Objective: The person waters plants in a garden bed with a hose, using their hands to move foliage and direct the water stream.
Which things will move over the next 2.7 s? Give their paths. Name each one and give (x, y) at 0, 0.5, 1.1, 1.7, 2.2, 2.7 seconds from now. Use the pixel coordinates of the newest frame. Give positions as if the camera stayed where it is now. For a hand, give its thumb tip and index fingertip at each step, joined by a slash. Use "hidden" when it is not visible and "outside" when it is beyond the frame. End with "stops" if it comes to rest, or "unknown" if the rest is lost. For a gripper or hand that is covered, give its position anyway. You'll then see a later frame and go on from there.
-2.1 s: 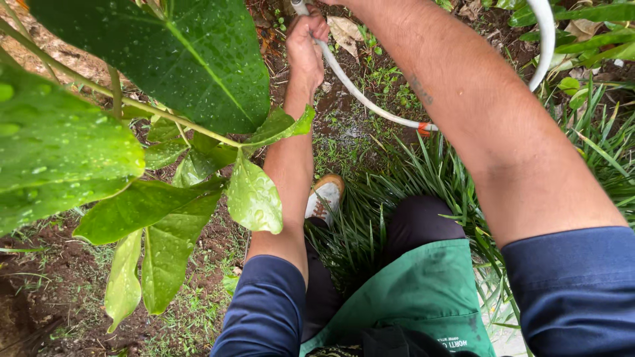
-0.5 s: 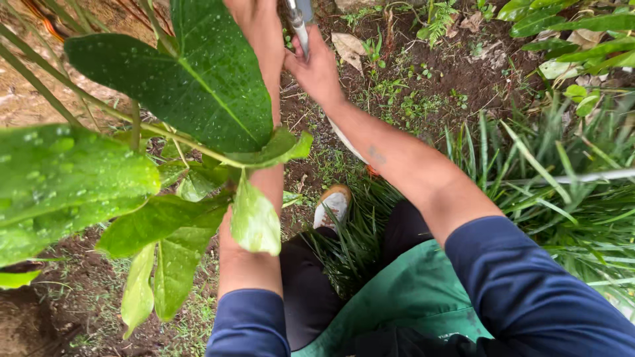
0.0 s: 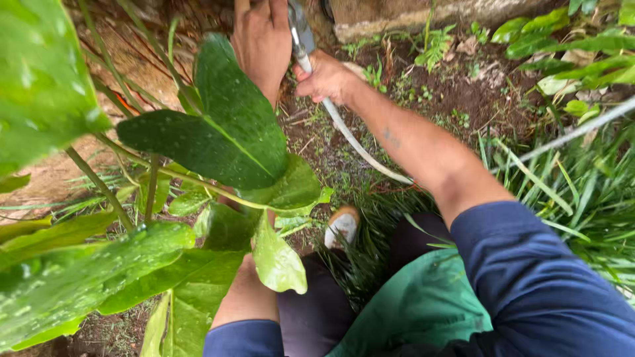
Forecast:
white garden hose with orange clamp: (375, 164) (350, 140) (463, 146) (447, 149) (377, 150) (381, 169)
left hand: (275, 3)/(275, 8) outside/(274, 8) (277, 3)/(275, 12) (271, 15)/(269, 21) (292, 70)/(269, 54) (313, 75)/(304, 73)
right hand: (301, 91)/(305, 74) (277, 67)/(292, 68) (283, 75)/(291, 79) (290, 72)/(289, 72) (272, 25)/(268, 1) (233, 24)/(245, 12)

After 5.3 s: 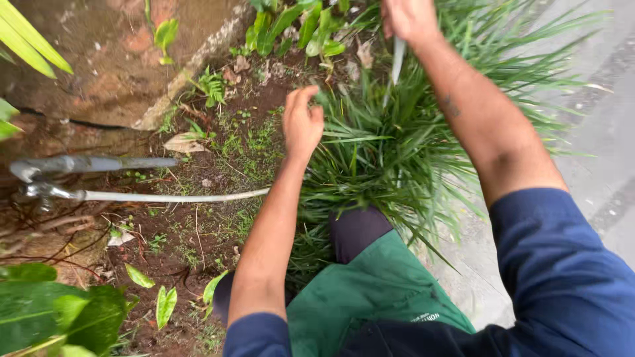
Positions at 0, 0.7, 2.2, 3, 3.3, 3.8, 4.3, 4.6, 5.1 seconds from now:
white garden hose with orange clamp: (238, 195) (275, 260) (296, 302) (286, 292) (298, 283) (305, 276) (299, 263) (304, 261) (312, 256)
left hand: (314, 107)/(314, 88) (437, 201)/(431, 200) (438, 250)/(444, 265) (441, 256)/(439, 272) (453, 251)/(453, 255) (492, 194)/(491, 213) (497, 207)/(493, 203) (501, 202)/(505, 203) (492, 210)/(495, 209)
right hand: outside/(392, 5) (459, 118)/(441, 159) (449, 237)/(422, 255) (447, 238)/(420, 259) (457, 221)/(430, 242) (487, 167)/(458, 190) (497, 176)/(469, 188) (496, 165)/(469, 183) (492, 172)/(466, 188)

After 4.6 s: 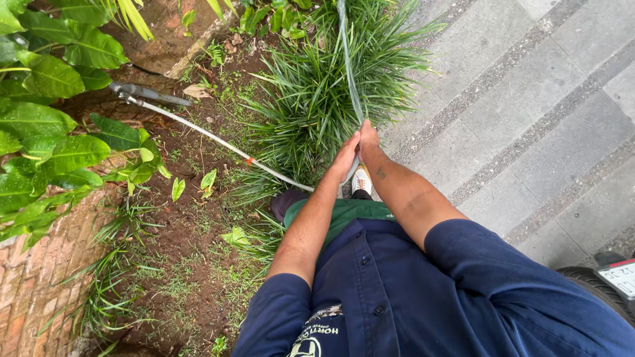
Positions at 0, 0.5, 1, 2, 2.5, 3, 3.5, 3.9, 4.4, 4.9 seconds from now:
left hand: (358, 133)/(368, 139) (356, 139)/(366, 144) (353, 138)/(363, 142) (347, 130)/(356, 135) (345, 127)/(353, 127) (342, 134)/(354, 138) (340, 129)/(348, 129) (343, 130)/(353, 130) (346, 131)/(357, 138) (348, 133)/(360, 139)
right hand: (368, 118)/(358, 130) (367, 122)/(357, 134) (363, 122)/(359, 134) (355, 109)/(351, 127) (354, 106)/(346, 125) (350, 114)/(348, 129) (350, 108)/(342, 127) (353, 109)/(345, 128) (358, 113)/(352, 128) (361, 116)/(352, 131)

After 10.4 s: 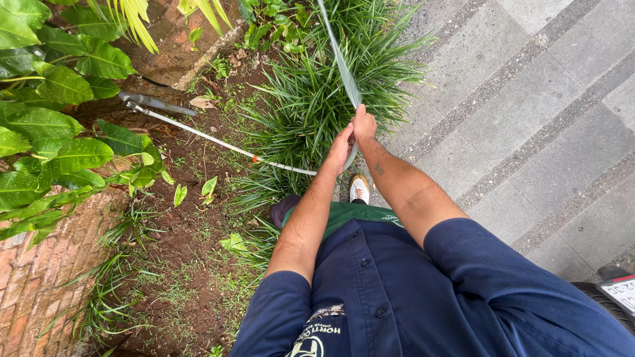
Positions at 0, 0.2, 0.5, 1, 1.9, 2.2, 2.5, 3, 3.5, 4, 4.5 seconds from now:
left hand: (349, 126)/(359, 132) (350, 127)/(360, 132) (350, 127)/(361, 134) (348, 130)/(358, 136) (354, 136)/(364, 146) (358, 137)/(366, 148) (356, 140)/(366, 151) (354, 137)/(364, 144) (361, 129)/(369, 139) stops
right hand: (363, 105)/(353, 122) (363, 105)/(353, 123) (364, 107)/(353, 124) (361, 109)/(350, 127) (369, 117)/(358, 134) (371, 120)/(361, 135) (369, 122)/(362, 136) (369, 118)/(359, 134) (377, 108)/(363, 127) (377, 109)/(363, 126) (382, 108)/(366, 124)

